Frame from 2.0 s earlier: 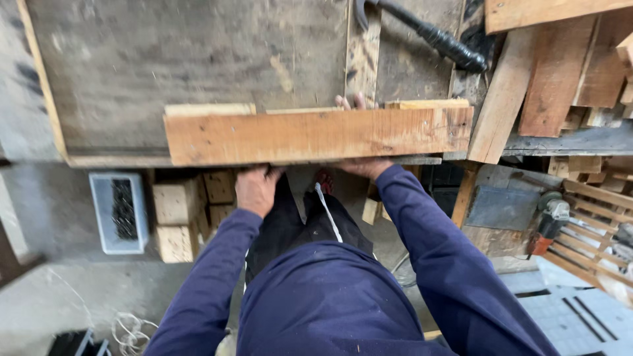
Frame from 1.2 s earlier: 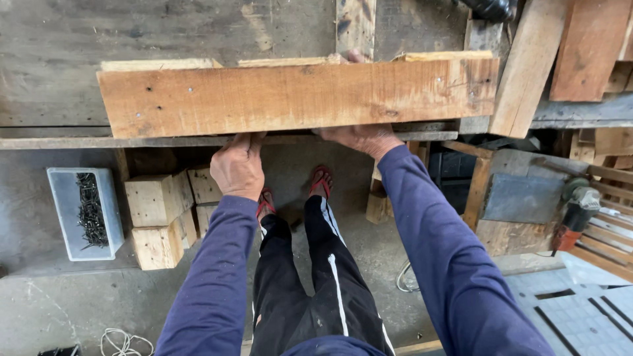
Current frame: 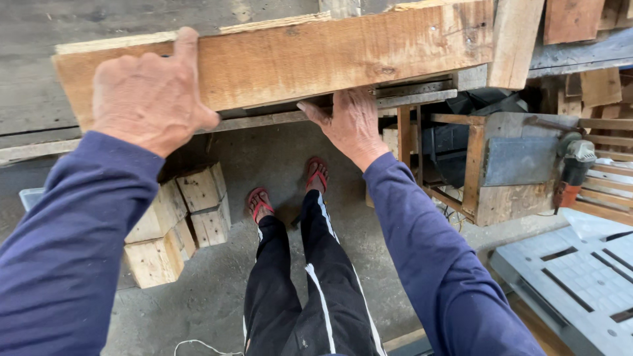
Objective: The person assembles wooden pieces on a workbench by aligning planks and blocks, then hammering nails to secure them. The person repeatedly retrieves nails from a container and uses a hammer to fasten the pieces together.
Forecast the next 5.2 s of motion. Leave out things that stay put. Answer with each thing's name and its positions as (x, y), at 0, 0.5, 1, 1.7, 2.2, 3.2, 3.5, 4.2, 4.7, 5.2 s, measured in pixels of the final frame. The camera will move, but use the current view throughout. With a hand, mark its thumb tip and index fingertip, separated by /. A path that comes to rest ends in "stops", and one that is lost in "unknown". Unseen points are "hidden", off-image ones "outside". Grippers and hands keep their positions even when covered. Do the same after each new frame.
wooden plank with end blocks: (287, 62) (275, 64) (274, 61) (277, 60) (282, 64) (290, 55) (290, 56) (272, 61) stops
left hand: (216, 112)/(176, 36) (217, 131)/(169, 33) (222, 125)/(177, 26) (209, 116)/(176, 27) (208, 125)/(172, 44) (142, 13)/(145, 41) (160, 15)/(161, 56) (241, 124)/(196, 34) (225, 117)/(188, 29) (221, 113)/(179, 34)
right hand: (301, 108)/(331, 77) (313, 106)/(342, 91) (318, 120)/(340, 84) (322, 112)/(339, 75) (331, 114)/(341, 81) (206, 149)/(220, 97) (212, 149)/(226, 98) (344, 122)/(355, 99) (321, 125)/(338, 89) (322, 128)/(338, 93)

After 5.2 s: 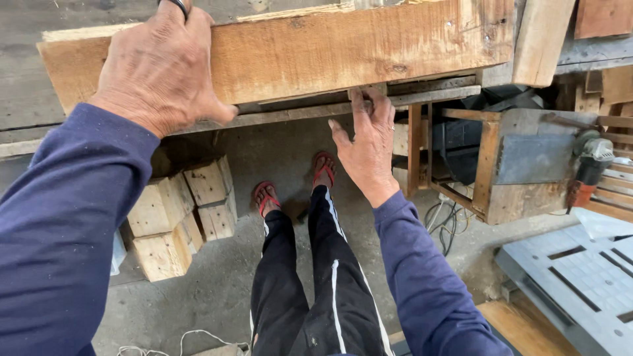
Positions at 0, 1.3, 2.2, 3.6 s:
wooden plank with end blocks: (287, 54) (306, 50) (287, 58) (286, 52)
yellowish wooden block: (295, 13) (295, 13) (295, 13) (328, 6)
left hand: (231, 111)/(186, 26) (232, 95)/(189, 19) (228, 122)/(185, 14) (310, 94)/outside
right hand: (335, 126)/(353, 90) (495, 20)/outside (495, 35)/(508, 11) (344, 100)/(355, 91)

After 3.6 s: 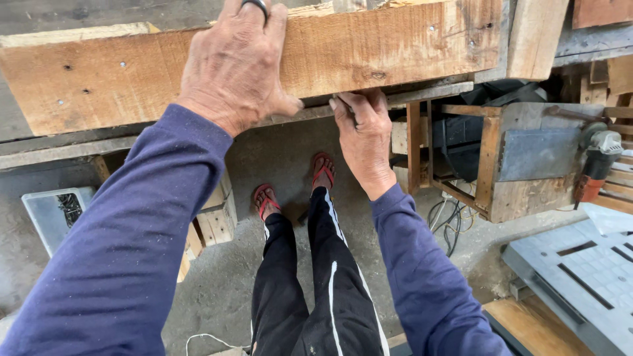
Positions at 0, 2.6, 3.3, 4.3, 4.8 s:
yellowish wooden block: (307, 11) outside stops
steel nail: hidden hidden (252, 258) (280, 65) (261, 32)
left hand: (294, 101)/(272, 3) outside (240, 219)/(246, 217) (263, 60)/(278, 64) (280, 41)/(267, 35)
right hand: (331, 105)/(342, 96) (249, 197)/(246, 171) (278, 247)/(275, 227) outside outside

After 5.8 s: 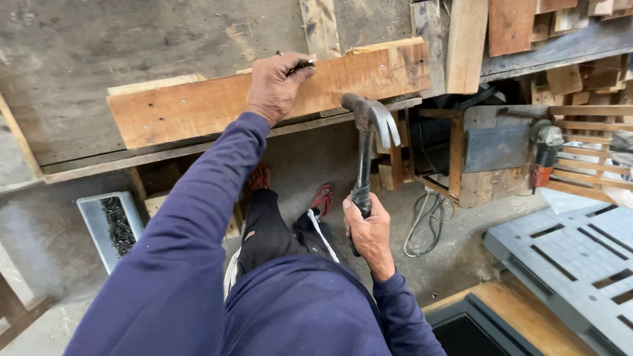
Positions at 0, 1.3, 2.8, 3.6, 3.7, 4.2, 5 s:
claw hammer: (364, 163) (367, 148) (570, 201) (350, 135) (381, 100) (361, 107) (330, 148)
steel nail: (307, 64) (316, 76) stops
steel nail: hidden (267, 44) (270, 37) hidden hidden hidden (265, 77)
left hand: (313, 72)/(311, 62) (273, 42)/(273, 40) (275, 35)/(277, 38) (254, 31)/(262, 36) (252, 29)/(260, 34) (258, 28)/(262, 27) (278, 79)/(275, 71)
right hand: (346, 201)/(348, 201) (361, 181)/(359, 187) (504, 227)/(464, 193) (361, 153)/(365, 163) (390, 151)/(386, 156) (360, 149)/(362, 159) (325, 184)/(327, 190)

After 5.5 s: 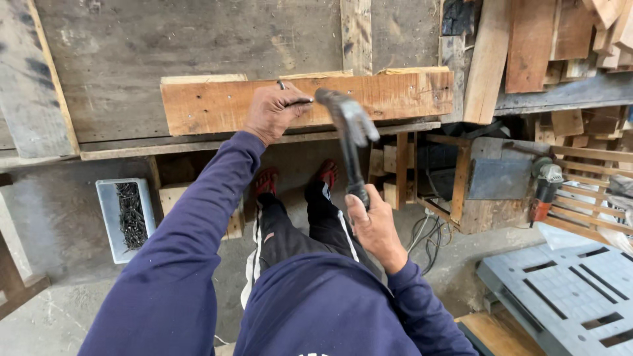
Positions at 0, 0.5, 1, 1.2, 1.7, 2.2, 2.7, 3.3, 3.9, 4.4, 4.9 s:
wooden plank with end blocks: (311, 102) (309, 102) (310, 100) (308, 99) (309, 100) (309, 99) (310, 98) (312, 101) (301, 109) (311, 97) outside
yellowish wooden block: (316, 74) (316, 74) (316, 74) (316, 74) (316, 74) (316, 74) (316, 74) (316, 74) (316, 74) (336, 61) outside
claw hammer: (351, 158) (349, 160) (342, 197) (343, 155) (363, 171) (352, 161) (346, 161) (352, 149) (331, 30) (345, 31) (345, 31)
left hand: (307, 109)/(310, 99) (266, 66)/(264, 57) (300, 69)/(286, 76) (303, 77)/(282, 82) (272, 73)/(262, 47) (266, 77)/(262, 52) (265, 76)/(263, 50) (267, 77)/(267, 54) (284, 87)/(265, 94) (301, 120)/(276, 104) outside
right hand: (349, 197)/(352, 203) (350, 196)/(352, 202) (384, 199)/(388, 180) (382, 166)/(394, 147) (359, 206)/(360, 214) (361, 190)/(358, 203) (350, 182)/(350, 192) (353, 187)/(348, 200) (361, 52)/(367, 27) (371, 91)/(368, 79) outside

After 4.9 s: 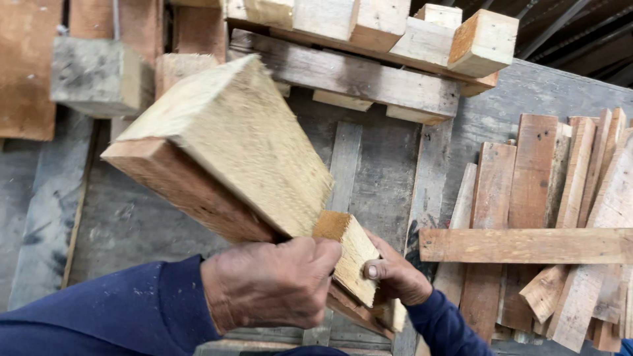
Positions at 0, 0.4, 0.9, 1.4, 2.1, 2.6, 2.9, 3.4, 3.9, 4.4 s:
wooden plank with end blocks: (267, 222) (347, 91) (353, 66) (348, 72) hidden hidden hidden hidden hidden hidden
yellowish wooden block: (348, 252) (375, 92) (366, 64) (360, 63) hidden hidden hidden hidden hidden hidden
pair of pale wooden blocks: hidden hidden hidden hidden (171, 348) (171, 348) (176, 346) (184, 344) outside (200, 302)
left hand: (311, 279)/(274, 281) (319, 104)/(319, 97) (312, 98)/(318, 81) (310, 181)/(317, 184) (235, 337)/(226, 320) outside outside outside outside (176, 330)/(157, 311)
right hand: (370, 270)/(340, 226) (380, 128)/(392, 87) (370, 110)/(370, 75) (320, 212)/(316, 193) (249, 352)/(238, 346) outside (152, 327)/(150, 317) (177, 320)/(182, 308) outside (317, 297)/(334, 281)

